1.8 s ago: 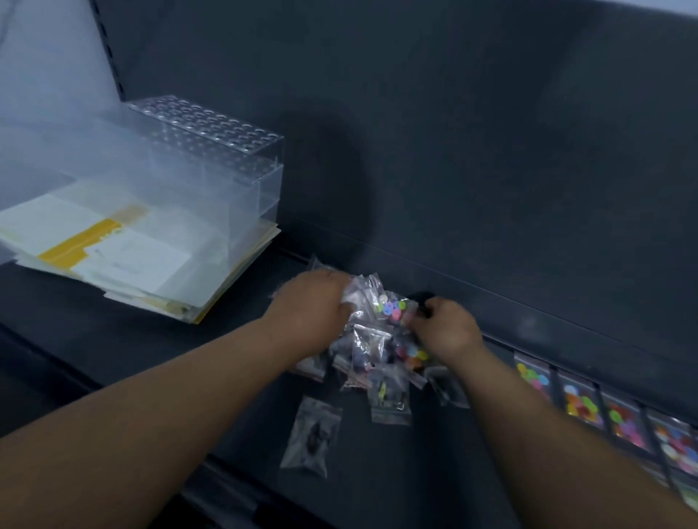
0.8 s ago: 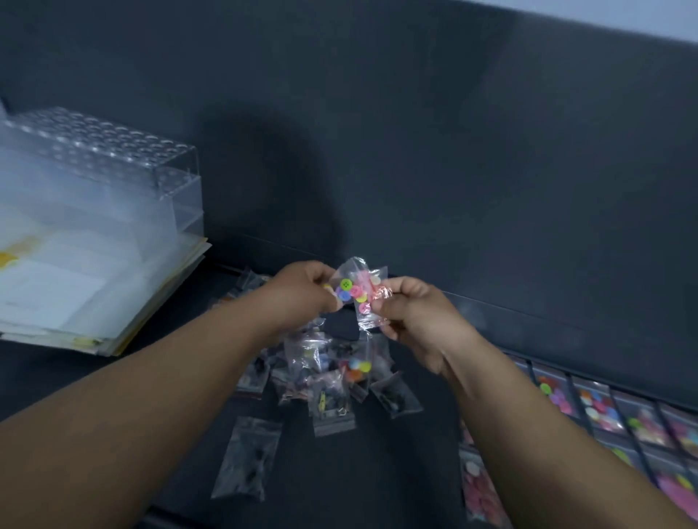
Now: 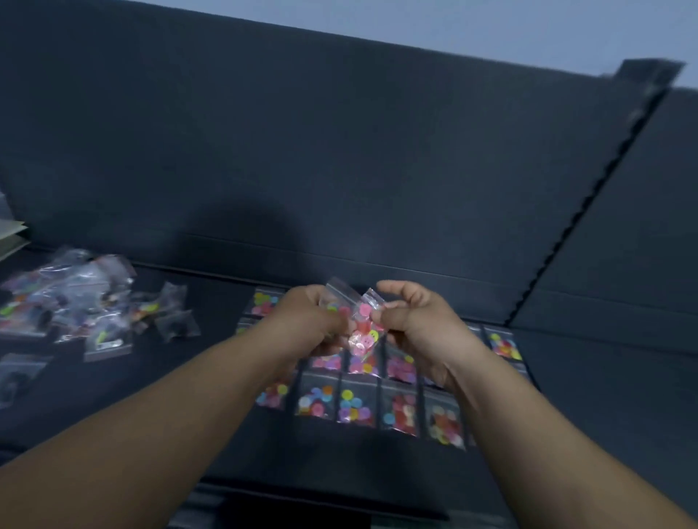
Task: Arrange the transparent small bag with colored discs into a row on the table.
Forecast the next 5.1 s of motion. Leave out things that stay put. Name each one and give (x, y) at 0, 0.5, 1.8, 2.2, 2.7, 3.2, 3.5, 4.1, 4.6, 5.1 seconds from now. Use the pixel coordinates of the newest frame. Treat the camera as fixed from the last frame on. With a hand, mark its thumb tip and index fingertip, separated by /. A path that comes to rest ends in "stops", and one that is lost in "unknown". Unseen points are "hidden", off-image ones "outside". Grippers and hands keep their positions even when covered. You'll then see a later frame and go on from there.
small bag of mostly pink discs: (368, 325) (519, 388) (531, 436) stops
small bag of colored discs: (340, 300) (423, 339) (339, 359) (220, 364) (219, 428) (205, 435) (213, 439) stops
left hand: (353, 329)/(349, 316) (434, 348)/(439, 340) (330, 368)/(320, 381) (188, 369)/(177, 396) (135, 408)/(121, 424) (127, 415)/(150, 387) (126, 404)/(148, 372) (20, 337)/(19, 314) (2, 288)/(1, 292) (10, 303)/(1, 300)
right hand: (368, 317)/(372, 287) (524, 393)/(524, 393) (344, 343)/(352, 354) (230, 343)/(225, 359) (223, 403)/(230, 400) (181, 441)/(187, 432) (180, 401)/(186, 384) (93, 335)/(101, 318) (54, 310)/(47, 276) (124, 290)/(128, 282)

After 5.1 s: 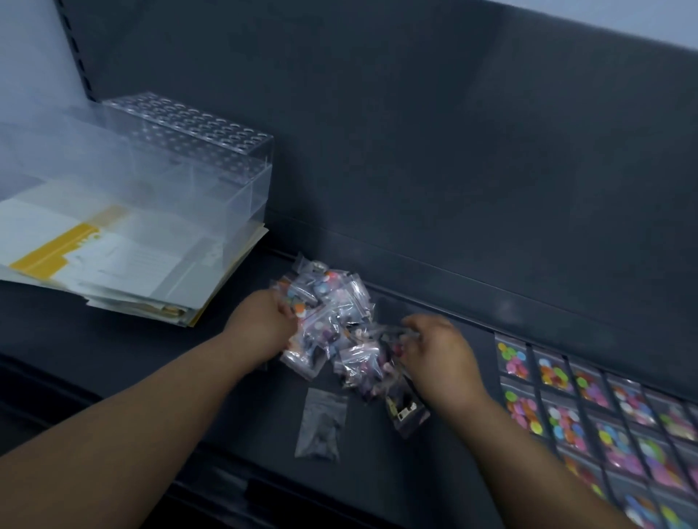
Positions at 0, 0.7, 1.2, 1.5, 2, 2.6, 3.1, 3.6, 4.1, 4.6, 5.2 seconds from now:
small bag of colored discs: (297, 305) (354, 313) (410, 340) (489, 416) (668, 528) outside outside outside outside outside outside
small bag of colored discs: (399, 344) (412, 336) (450, 378) (543, 454) outside outside outside outside outside hidden hidden
left hand: (290, 326)/(290, 325) (351, 320)/(351, 308) (418, 342)/(417, 337) (501, 372)/(500, 381) (669, 519)/(666, 513) outside outside outside outside (483, 459)/(479, 403) (311, 353)/(285, 336)
right hand: (408, 336)/(400, 322) (419, 325)/(425, 326) (429, 350)/(438, 350) (504, 409)/(519, 409) outside outside outside outside outside (534, 470)/(516, 430) (331, 353)/(322, 324)

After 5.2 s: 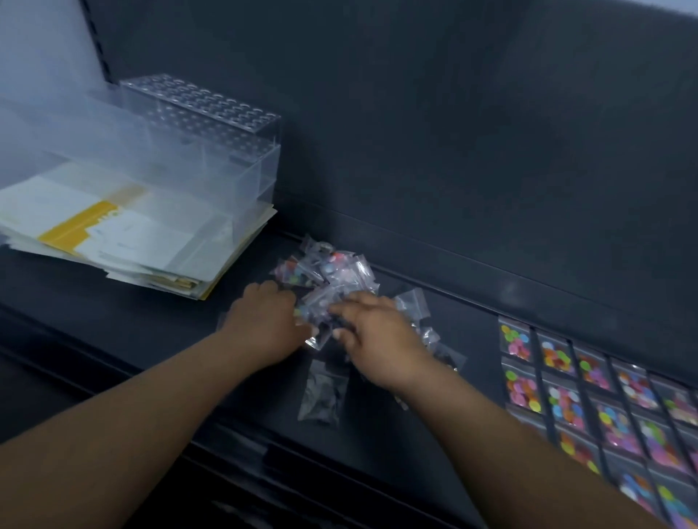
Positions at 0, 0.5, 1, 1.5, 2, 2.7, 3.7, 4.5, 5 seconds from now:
small bag of colored discs: hidden (295, 313) (293, 309) (296, 272) (364, 276) (683, 506) outside outside outside
small bag of colored discs: hidden (326, 297) (329, 297) (331, 290) (422, 299) outside outside outside outside
left hand: (315, 326)/(291, 311) (290, 298)/(286, 288) (276, 291)/(287, 278) (278, 262)/(283, 243) (365, 285)/(363, 264) (663, 501)/(674, 496) outside outside outside
right hand: (334, 326)/(326, 299) (336, 284)/(336, 280) (338, 306)/(326, 283) (331, 305)/(340, 292) (404, 299)/(416, 295) outside outside outside outside

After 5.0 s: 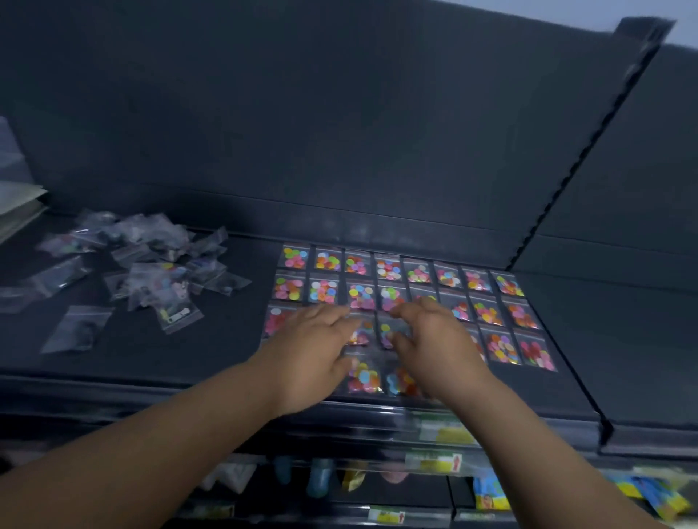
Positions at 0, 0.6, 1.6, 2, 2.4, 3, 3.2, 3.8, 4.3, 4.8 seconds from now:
small bag of colored discs: (122, 225) (122, 225) (122, 225) (117, 225) (108, 221) (141, 222) (177, 222) (420, 299) (502, 381) (488, 388)
small bag of colored discs: (77, 240) (77, 240) (77, 240) (82, 241) (74, 231) (122, 220) (166, 225) (382, 291) (447, 333) (456, 348)
left hand: (361, 353)/(367, 305) (133, 275)/(141, 254) (89, 249)/(98, 248) (63, 229)/(55, 232) (74, 230)/(50, 228) (138, 191)/(132, 193) (177, 201)/(164, 195) (399, 265)/(393, 261) (445, 312)/(450, 308) (458, 327)/(462, 324)
right hand: (391, 328)/(389, 307) (170, 268)/(170, 242) (108, 248)/(116, 225) (124, 209)/(129, 208) (114, 220)/(113, 216) (148, 222)/(142, 201) (171, 225)/(180, 217) (415, 291)/(430, 287) (504, 377)/(514, 377) (489, 379)/(496, 367)

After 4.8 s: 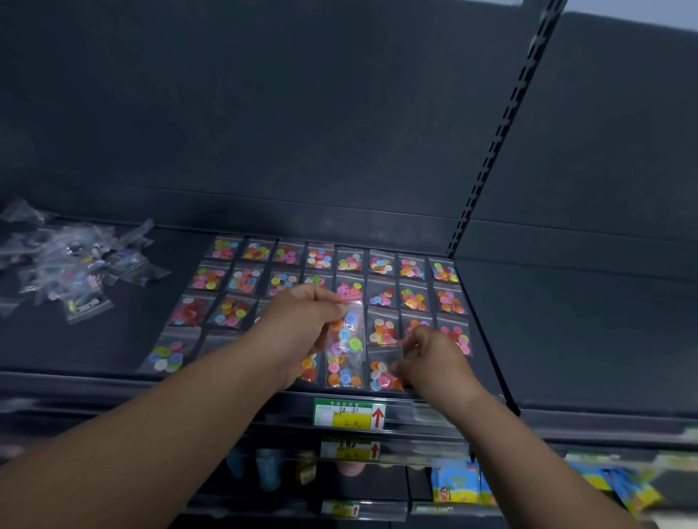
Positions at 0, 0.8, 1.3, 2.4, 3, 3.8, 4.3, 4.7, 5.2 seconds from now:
small bag of colored discs: (346, 330) (430, 353) (423, 371) hidden hidden hidden hidden hidden (426, 378)
small bag of colored discs: hidden hidden hidden hidden (130, 284) (157, 259) (173, 264) (244, 286) (433, 334)
left hand: (342, 309)/(348, 305) (393, 344)/(404, 336) (391, 386)/(404, 363) (172, 297)/(168, 266) (35, 261)/(41, 285) (55, 229)/(35, 221) (72, 233)/(71, 226) (161, 228)/(159, 234) (345, 292)/(343, 305)
right hand: (395, 364)/(399, 351) (439, 360)/(443, 358) (430, 371)/(442, 358) (186, 299)/(180, 260) (39, 303)/(48, 308) (66, 235)/(74, 232) (82, 221)/(81, 206) (161, 248)/(157, 244) (426, 317)/(432, 325)

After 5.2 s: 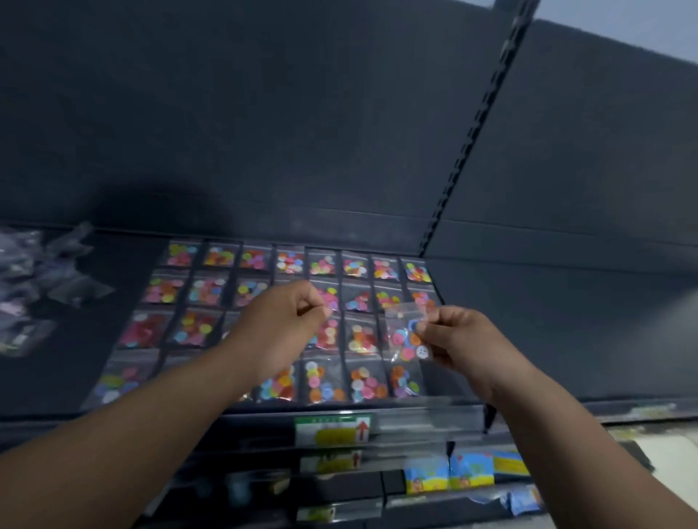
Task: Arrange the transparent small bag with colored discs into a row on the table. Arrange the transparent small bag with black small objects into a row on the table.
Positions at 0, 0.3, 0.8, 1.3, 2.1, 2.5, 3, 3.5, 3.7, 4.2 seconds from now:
small bag of colored discs: (407, 334) (428, 360) (415, 373) (406, 370) (411, 387) (411, 387) (411, 387) hidden hidden hidden
left hand: (328, 304)/(326, 318) (384, 332)/(384, 339) (395, 345)/(395, 349) (433, 385)/(425, 375) (431, 372)/(414, 331) (430, 365)/(417, 319) (268, 307)/(248, 255) (1, 315)/outside outside outside/(34, 281)
right hand: (410, 325)/(418, 334) (457, 355)/(460, 361) (450, 375)/(463, 370) (445, 379)/(443, 379) (437, 346)/(419, 327) (435, 337)/(421, 324) (291, 310)/(284, 271) (40, 303)/(57, 267) (5, 300)/(53, 261) (15, 334)/(26, 322)

